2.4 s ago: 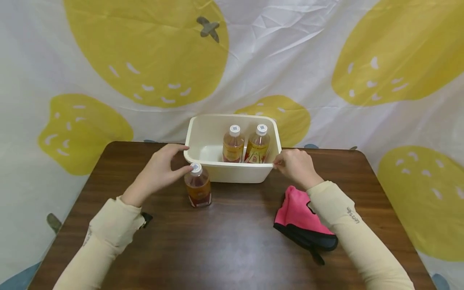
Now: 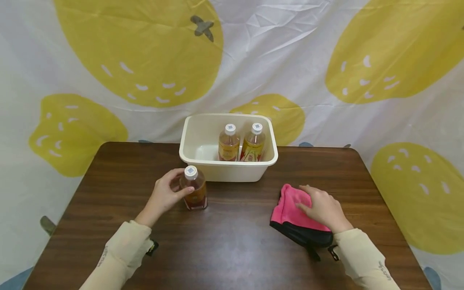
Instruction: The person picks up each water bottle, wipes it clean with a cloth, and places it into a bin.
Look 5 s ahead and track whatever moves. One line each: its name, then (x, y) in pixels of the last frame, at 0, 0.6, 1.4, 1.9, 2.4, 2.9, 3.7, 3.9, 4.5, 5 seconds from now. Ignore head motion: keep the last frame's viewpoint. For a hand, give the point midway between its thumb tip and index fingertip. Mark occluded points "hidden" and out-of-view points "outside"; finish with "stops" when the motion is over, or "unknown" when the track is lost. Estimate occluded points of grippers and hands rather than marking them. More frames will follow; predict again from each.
pink and black cloth: (302, 218) (302, 218) (301, 217) (299, 219) (285, 213) (231, 200) (202, 190) (202, 190) (207, 205) (207, 205)
right hand: (297, 193) (292, 207) (291, 208) (293, 212) (287, 200) (237, 186) (209, 176) (209, 179) (217, 194) (214, 192)

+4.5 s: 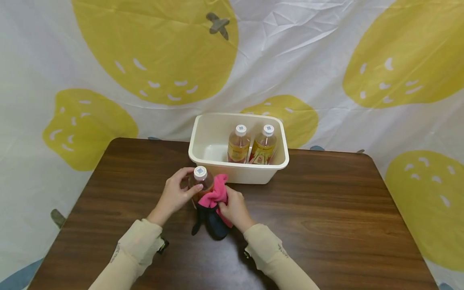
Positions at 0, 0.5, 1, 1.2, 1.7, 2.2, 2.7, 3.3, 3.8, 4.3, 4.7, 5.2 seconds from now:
pink and black cloth: (215, 207) (215, 207) (211, 192) (212, 194) (216, 212) (211, 193) (213, 197) (216, 212) (218, 213) (219, 201) (215, 193) (213, 192)
right hand: (225, 195) (222, 194) (218, 179) (222, 184) (223, 200) (216, 180) (222, 187) (224, 199) (224, 200) (225, 191) (220, 183) (217, 182)

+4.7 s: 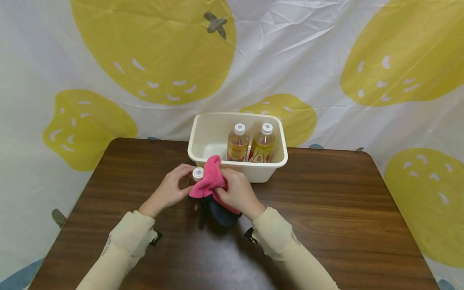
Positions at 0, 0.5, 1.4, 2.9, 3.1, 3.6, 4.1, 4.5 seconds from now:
pink and black cloth: (215, 192) (212, 191) (216, 212) (216, 211) (216, 213) (214, 201) (209, 193) (215, 208)
right hand: (219, 182) (217, 180) (224, 199) (225, 200) (225, 203) (221, 190) (219, 183) (225, 197)

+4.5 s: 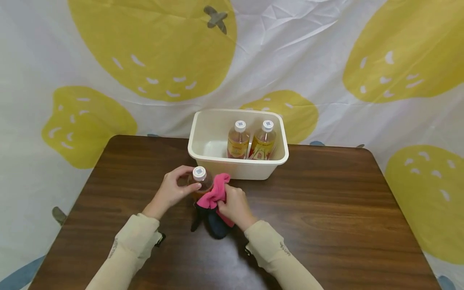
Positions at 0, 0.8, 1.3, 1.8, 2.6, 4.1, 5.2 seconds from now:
pink and black cloth: (215, 205) (219, 210) (221, 205) (216, 188) (211, 188) (209, 189) (213, 200)
right hand: (225, 195) (226, 198) (229, 194) (222, 180) (219, 179) (218, 179) (222, 189)

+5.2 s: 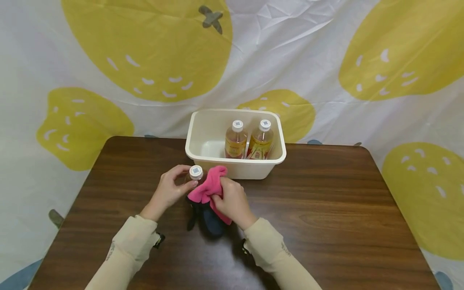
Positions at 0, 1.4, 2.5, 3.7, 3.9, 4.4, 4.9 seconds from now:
pink and black cloth: (211, 201) (213, 212) (213, 192) (212, 212) (212, 210) (203, 189) (213, 210)
right hand: (220, 190) (222, 200) (221, 182) (221, 200) (221, 199) (212, 180) (221, 197)

